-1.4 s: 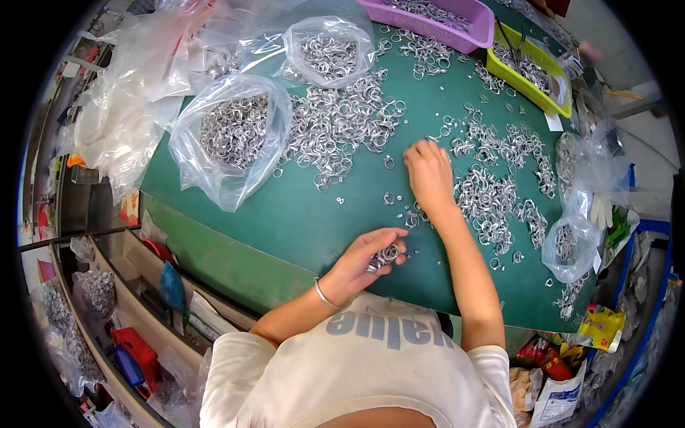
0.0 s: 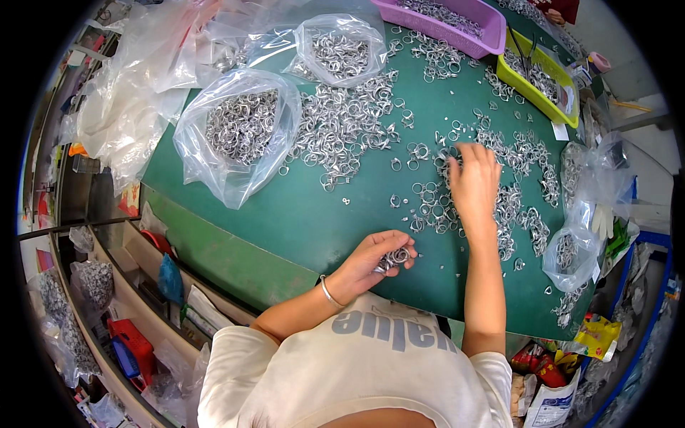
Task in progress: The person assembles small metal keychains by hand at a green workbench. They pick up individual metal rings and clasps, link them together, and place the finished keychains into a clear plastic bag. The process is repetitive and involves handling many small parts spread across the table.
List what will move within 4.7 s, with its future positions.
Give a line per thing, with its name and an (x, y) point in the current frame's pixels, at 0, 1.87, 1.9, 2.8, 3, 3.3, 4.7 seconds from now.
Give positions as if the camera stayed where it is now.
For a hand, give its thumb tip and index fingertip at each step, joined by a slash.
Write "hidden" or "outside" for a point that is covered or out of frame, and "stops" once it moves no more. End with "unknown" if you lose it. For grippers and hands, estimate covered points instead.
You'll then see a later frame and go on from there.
bunch of metal rings: (393, 259) (384, 214) (384, 214) (399, 241) (398, 233) (385, 218) (392, 225)
silver metal ring: hidden (423, 192) (423, 193) (424, 210) hidden hidden hidden
left hand: (402, 236)/(409, 244) (408, 211)/(408, 195) (408, 210)/(408, 195) (408, 213)/(418, 225) (405, 208)/(416, 217) (403, 207)/(409, 196) (401, 213)/(405, 197)
right hand: (452, 160)/(457, 149) (425, 202)/(420, 198) (424, 205)/(420, 200) (440, 216)/(434, 206) (452, 207)/(446, 194) (436, 210)/(434, 201) (434, 180)/(439, 178)

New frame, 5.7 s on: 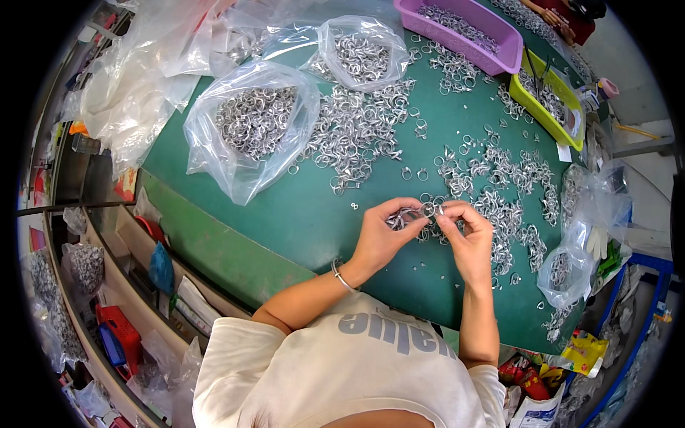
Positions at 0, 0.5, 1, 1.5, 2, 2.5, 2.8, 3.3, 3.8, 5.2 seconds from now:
bunch of metal rings: (400, 219) (401, 220) (401, 225) (409, 243) (406, 243) (404, 249) (390, 223) (388, 236) stops
silver metal ring: (435, 210) (433, 211) (440, 218) (440, 220) (439, 224) (445, 226) (433, 220) (400, 159) hidden hidden
left hand: (424, 221)/(421, 208) (422, 220)/(425, 213) (419, 216)/(423, 212) (417, 216)/(429, 220) (414, 220)/(426, 223) (415, 227)/(425, 233) (408, 219)/(413, 206) (391, 211)/(404, 213) (387, 209)/(401, 207) (387, 211)/(399, 209)
right hand: (437, 220)/(441, 216) (436, 222)/(443, 220) (438, 228)/(441, 225) (443, 228)/(443, 227) (435, 234)/(442, 234) (436, 237)/(447, 236) (432, 230)/(439, 225) (406, 157)/(407, 153) (425, 157)/(425, 145) (433, 153)/(438, 149)

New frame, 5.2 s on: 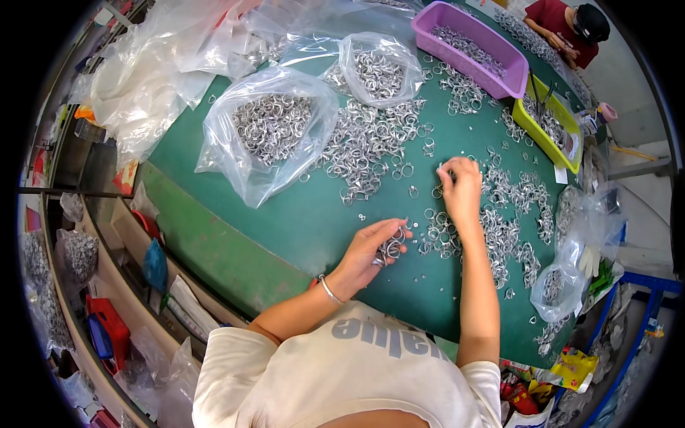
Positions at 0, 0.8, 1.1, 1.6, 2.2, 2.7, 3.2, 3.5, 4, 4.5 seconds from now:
bunch of metal rings: (390, 247) (406, 242) (411, 255) (416, 260) (418, 261) (413, 245) (424, 243) (424, 233) (471, 134) (391, 150)
silver metal ring: (443, 168) (430, 235) (431, 231) (436, 235) (441, 241) (433, 241) (434, 217) (432, 209) hidden hidden
left hand: (393, 223)/(404, 222) (421, 237)/(424, 228) (419, 233)/(427, 230) (424, 238)/(431, 235) (428, 244)/(435, 239) (429, 247)/(432, 236) (430, 223)/(438, 226) (431, 212)/(439, 210) (485, 116)/(484, 120) (384, 126)/(397, 124)
right hand: (438, 170)/(443, 167) (441, 227)/(432, 228) (434, 239)/(432, 233) (441, 242)/(436, 239) (449, 244)/(440, 239) (442, 250)/(443, 241) (445, 247)/(445, 239) (448, 249)/(446, 242) unknown

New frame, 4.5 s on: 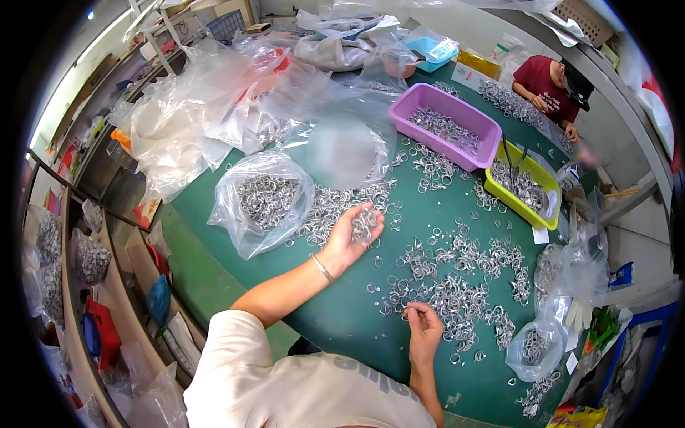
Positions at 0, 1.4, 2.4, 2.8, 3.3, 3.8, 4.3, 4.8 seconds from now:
small bunch of metal rings: hidden hidden hidden hidden hidden hidden (378, 312) (359, 306)
pile of silver rings: (334, 210) (334, 210) (334, 210) (360, 218) (360, 212) (347, 210) stops
pile of silver rings and clasps: (455, 289) (456, 287) (454, 277) (479, 270) stops
left hand: (358, 204)/(371, 203) (394, 311)/(424, 288) (365, 308)/(381, 291) (352, 262)/(367, 249) (337, 246)/(343, 236) (354, 248)/(368, 240) (364, 323)/(376, 306) (358, 308)/(365, 298)
right hand: (410, 309)/(408, 305) (410, 324)/(432, 300) (430, 295)/(433, 277) (459, 282)/(461, 264) (439, 305)/(438, 295) (397, 280)/(395, 265) (410, 315)/(413, 302) (410, 325)/(414, 314)

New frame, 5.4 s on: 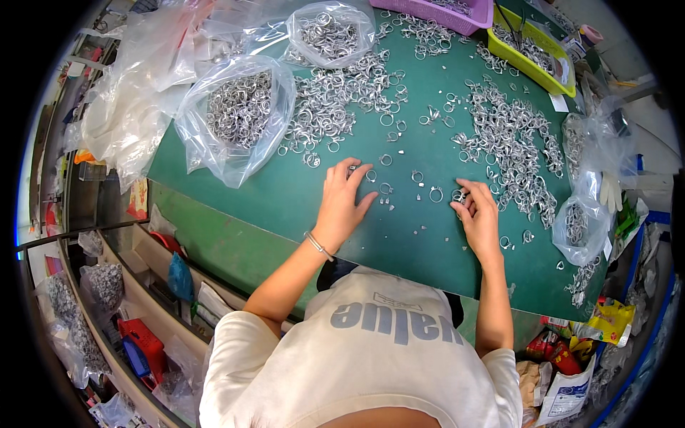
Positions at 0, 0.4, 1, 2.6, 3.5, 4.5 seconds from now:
small bunch of metal rings: (354, 174) (361, 177) (375, 162) (361, 164) (370, 190) (339, 231)
pile of silver rings: (332, 101) (332, 101) (332, 101) (332, 101) (332, 101) (343, 92)
left hand: (364, 187)/(370, 168) (374, 185)/(374, 169) (381, 174)/(382, 159) (369, 145)/(374, 139) (371, 160)/(387, 161) (346, 207)/(359, 200)
right hand: (454, 206)/(458, 187) (440, 202)/(446, 189) (445, 213)/(449, 200) (395, 133)/(405, 120) (379, 151)/(378, 132) (340, 152)/(329, 137)

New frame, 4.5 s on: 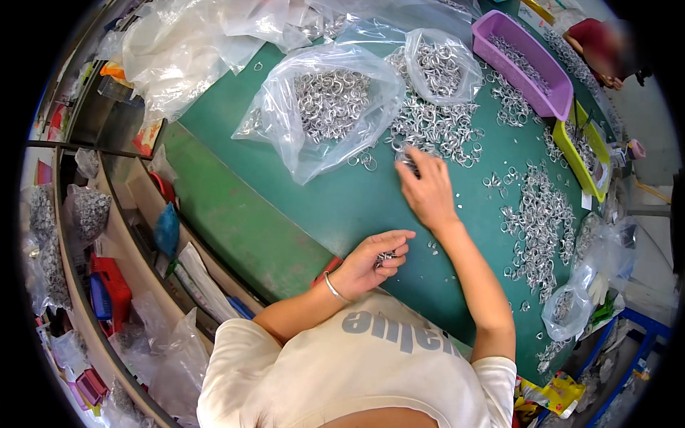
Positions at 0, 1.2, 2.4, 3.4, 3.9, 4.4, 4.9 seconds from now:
small bunch of metal rings: (384, 259) (373, 249) (390, 246) (409, 203) (417, 184) (416, 181) (406, 218)
pile of silver rings: (433, 131) (464, 156) (491, 154) hidden hidden hidden hidden
left hand: (399, 239)/(411, 237) (383, 226)/(391, 222) (400, 226)/(410, 219) (415, 212)/(420, 191) (417, 189)/(416, 182) (413, 184)/(417, 173) (416, 201)/(428, 204)
right hand: (402, 181)/(399, 164) (358, 174)/(356, 154) (438, 153)/(454, 131) (447, 188)/(449, 176) (449, 193)/(455, 181) (444, 190)/(448, 177) (438, 201)/(440, 191)

